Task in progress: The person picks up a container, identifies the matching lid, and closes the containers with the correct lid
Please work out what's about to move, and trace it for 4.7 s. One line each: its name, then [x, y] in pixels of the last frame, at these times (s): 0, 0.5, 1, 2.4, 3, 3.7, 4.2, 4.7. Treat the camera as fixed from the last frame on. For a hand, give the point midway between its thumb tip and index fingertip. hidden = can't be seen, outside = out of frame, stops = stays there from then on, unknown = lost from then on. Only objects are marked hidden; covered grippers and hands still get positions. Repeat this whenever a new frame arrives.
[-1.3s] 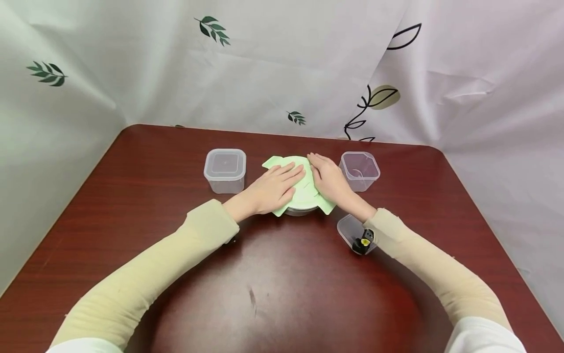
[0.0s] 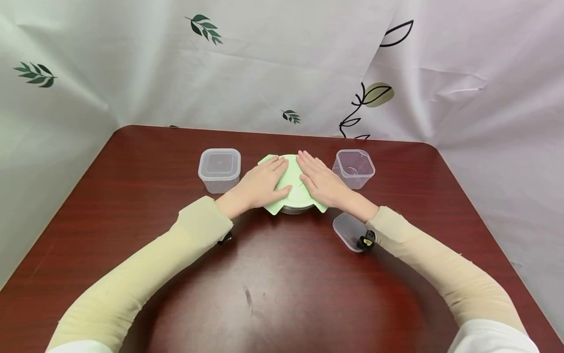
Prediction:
left hand: [285, 173] [274, 157] stops

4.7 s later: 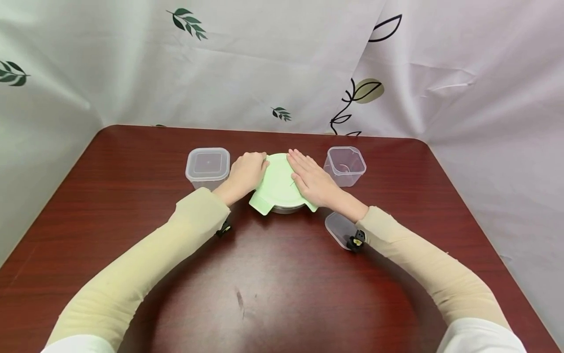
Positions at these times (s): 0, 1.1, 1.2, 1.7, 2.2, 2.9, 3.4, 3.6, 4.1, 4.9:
left hand: [263, 157] [270, 181] [270, 185] [269, 198] [269, 205] [268, 207] [268, 207] [268, 206] [270, 205] [276, 191]

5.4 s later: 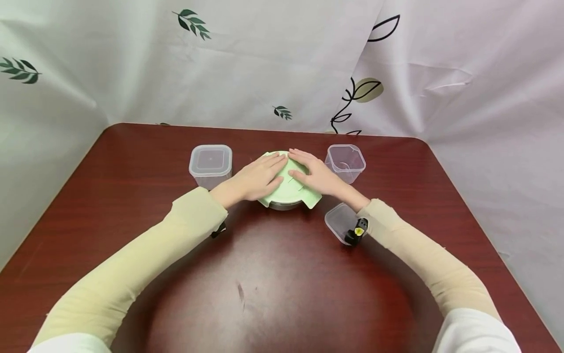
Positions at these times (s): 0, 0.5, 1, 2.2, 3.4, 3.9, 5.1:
round container with light green clip lid: [284, 178] [283, 178] [282, 177] [283, 178] [283, 174] [277, 170] [276, 170]
right hand: [285, 163] [293, 176] [298, 194] [296, 198] [295, 191] [290, 189] [312, 189]

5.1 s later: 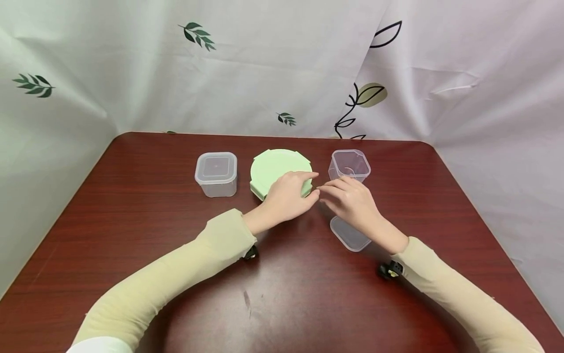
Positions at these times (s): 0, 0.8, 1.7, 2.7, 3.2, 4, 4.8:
clear square plastic lid: [352, 230] [352, 230] [352, 230] [352, 230] [352, 230] [358, 227] [367, 222]
left hand: [314, 182] [341, 176] [338, 171] [339, 174] [340, 177] stops
right hand: [317, 194] [358, 172] [360, 169] [364, 183] [357, 213] [359, 220] [371, 208]

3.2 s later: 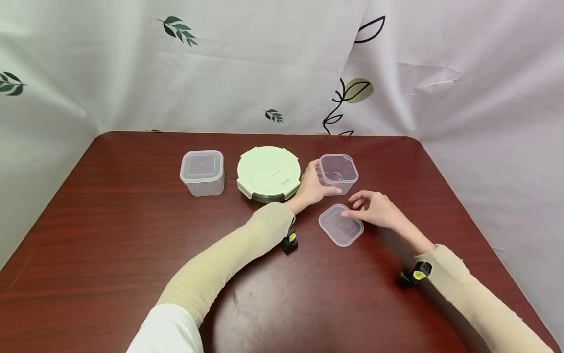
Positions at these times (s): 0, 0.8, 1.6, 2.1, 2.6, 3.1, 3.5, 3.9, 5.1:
clear square plastic lid: [341, 225] [345, 224] [354, 218] [357, 195] [355, 169] [343, 170] [342, 172] [340, 170] hidden
right hand: [345, 209] [347, 216] [358, 204] [362, 185] [363, 161] [347, 175] [341, 186] [337, 184] unknown

